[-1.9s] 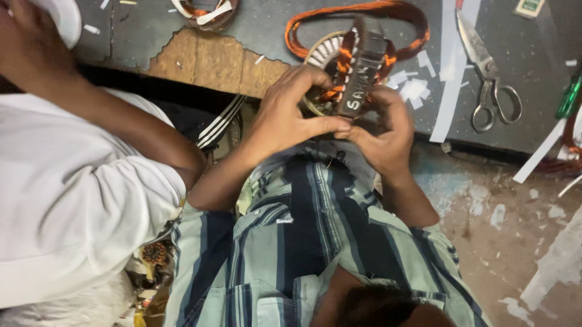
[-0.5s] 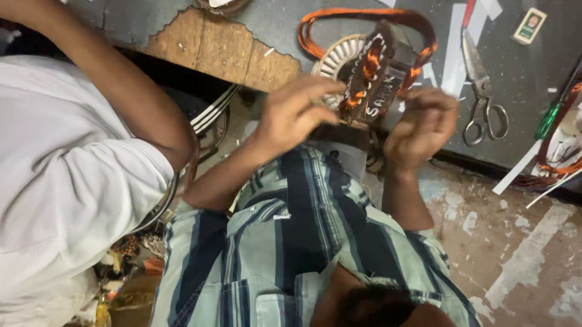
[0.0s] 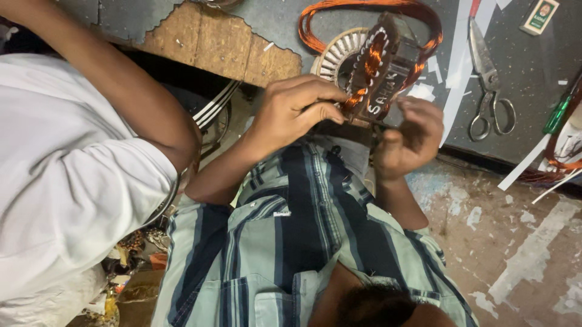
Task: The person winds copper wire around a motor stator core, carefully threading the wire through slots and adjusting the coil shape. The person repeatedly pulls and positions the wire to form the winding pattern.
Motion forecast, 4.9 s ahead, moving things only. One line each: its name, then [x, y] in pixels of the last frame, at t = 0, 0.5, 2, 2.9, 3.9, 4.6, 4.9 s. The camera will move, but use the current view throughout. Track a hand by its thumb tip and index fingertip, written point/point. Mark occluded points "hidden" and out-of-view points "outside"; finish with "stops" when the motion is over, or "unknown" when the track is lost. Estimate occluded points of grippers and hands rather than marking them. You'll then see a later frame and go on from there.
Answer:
dark metal stator core: [382, 71] [385, 68] [387, 61] [379, 62] stops
left hand: [342, 114]/[340, 95] [346, 100]/[345, 87] [342, 108]/[340, 86] [339, 103]/[334, 43] [340, 97]/[335, 85] [335, 93]/[334, 69] [339, 92]/[345, 53]
right hand: [387, 136]/[409, 108] [340, 105]/[408, 77] [367, 111]/[381, 99] [371, 112]/[381, 97] [367, 105]/[380, 99] [367, 103]/[379, 101] [380, 105]/[380, 100]

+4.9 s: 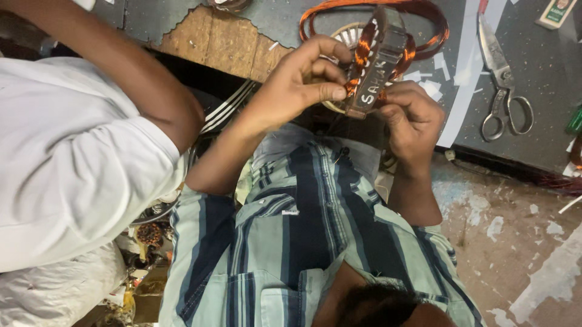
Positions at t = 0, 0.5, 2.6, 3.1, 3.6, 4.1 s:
dark metal stator core: [376, 64] [378, 65] [402, 57] [402, 57] [388, 48] [384, 57]
copper wire coil: [368, 3] [368, 3] outside [369, 29] [323, 29] [286, 29]
left hand: [342, 93]/[347, 57] [335, 103]/[334, 89] outside [273, 50]/[285, 50] [343, 100]/outside [341, 41]/outside
right hand: [383, 105]/[383, 101] [380, 110]/[383, 101] outside unknown

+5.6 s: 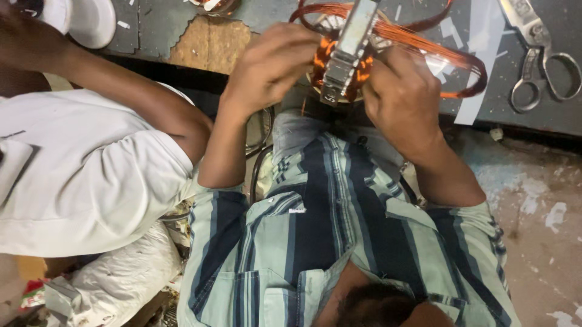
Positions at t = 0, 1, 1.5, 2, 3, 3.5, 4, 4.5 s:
dark metal stator core: [347, 50] [341, 49] [343, 50] [336, 54] [344, 49] stops
copper wire coil: [418, 50] [428, 54] [425, 68] [428, 78] [481, 91] [484, 91] [493, 84] [490, 86]
left hand: [304, 63]/[307, 54] [304, 53]/[316, 36] [302, 69]/[320, 49] [300, 66]/[321, 50] [338, 18]/[346, 1] [337, 25]/[349, 13] [350, 38]/[358, 9] [346, 42]/[354, 12]
right hand: [368, 82]/[373, 73] [348, 79]/[351, 67] [372, 87]/[376, 72] [374, 90]/[369, 77] [413, 38]/[414, 26] [408, 46]/[413, 39] [405, 50]/[412, 37] [422, 42]/[413, 40]

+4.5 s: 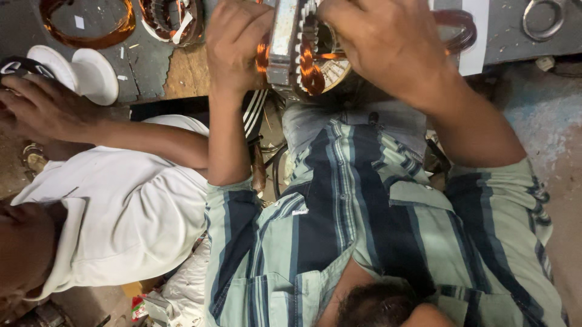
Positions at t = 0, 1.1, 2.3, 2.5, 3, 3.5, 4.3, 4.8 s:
dark metal stator core: [289, 45] [288, 59] [304, 56] [301, 55] [282, 52] [284, 52] stops
copper wire coil: [450, 32] [396, 39] [396, 27] [396, 27] outside [396, 19] [393, 24] [331, 61]
left hand: [284, 43]/[275, 14] [265, 60]/[267, 18] [282, 56]/[278, 33] [281, 59]/[277, 32] [249, 60]/[258, 27] [270, 51]/[266, 26] [258, 42]/[253, 26] [262, 37]/[258, 25]
right hand: [348, 18]/[338, 20] [481, 36]/[476, 18] [395, 102]/[374, 96] [405, 103]/[380, 101] outside outside outside [318, 24]/[313, 20]

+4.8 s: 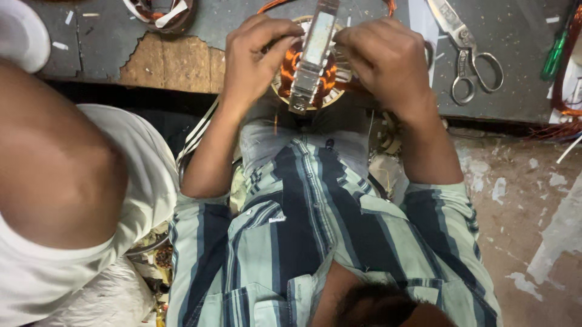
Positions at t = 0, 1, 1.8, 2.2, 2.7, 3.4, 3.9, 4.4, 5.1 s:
dark metal stator core: [313, 55] [357, 69] [372, 65] [372, 65] [369, 61] [328, 46] [289, 37] [279, 43] [279, 43]
copper wire coil: [350, 80] [452, 43] [461, 46] [461, 37] [451, 47] [431, 88] [408, 96] [362, 78] [349, 85]
left hand: [294, 37]/[297, 25] [357, 125]/[330, 76] [309, 78]/[308, 76] [322, 47]/[318, 13] [331, 41]/[326, 26] [306, 100]/[274, 6] [272, 90]/[254, 8] [238, 67]/[202, 18] unknown
right hand: [348, 47]/[347, 41] [374, 68]/[373, 49] [375, 72]/[375, 49] [382, 66]/[378, 47] [376, 69]/[373, 46] [346, 78]/[349, 62] [321, 87]/[328, 48] [404, 89]/[424, 49] [412, 95]/[406, 82]

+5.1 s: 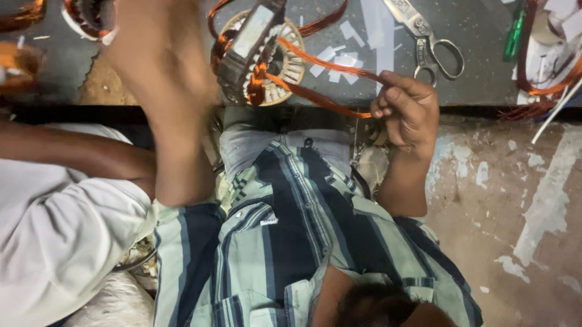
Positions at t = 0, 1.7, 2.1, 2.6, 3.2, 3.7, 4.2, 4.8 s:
dark metal stator core: [249, 47] [294, 53] [302, 46] [299, 48] stops
copper wire coil: [329, 84] [337, 65] [345, 61] [333, 64] [344, 66] stops
small white insulation paper piece: hidden hidden hidden hidden [376, 74] [339, 120] [324, 115] [335, 64]
right hand: [393, 90]/[386, 77] [320, 74]/[327, 66] [323, 67]/[331, 62] [323, 65]/[322, 59] [368, 98]/[373, 77] [341, 123]/[346, 117] [328, 118]/[332, 109] [344, 91]/[344, 81]

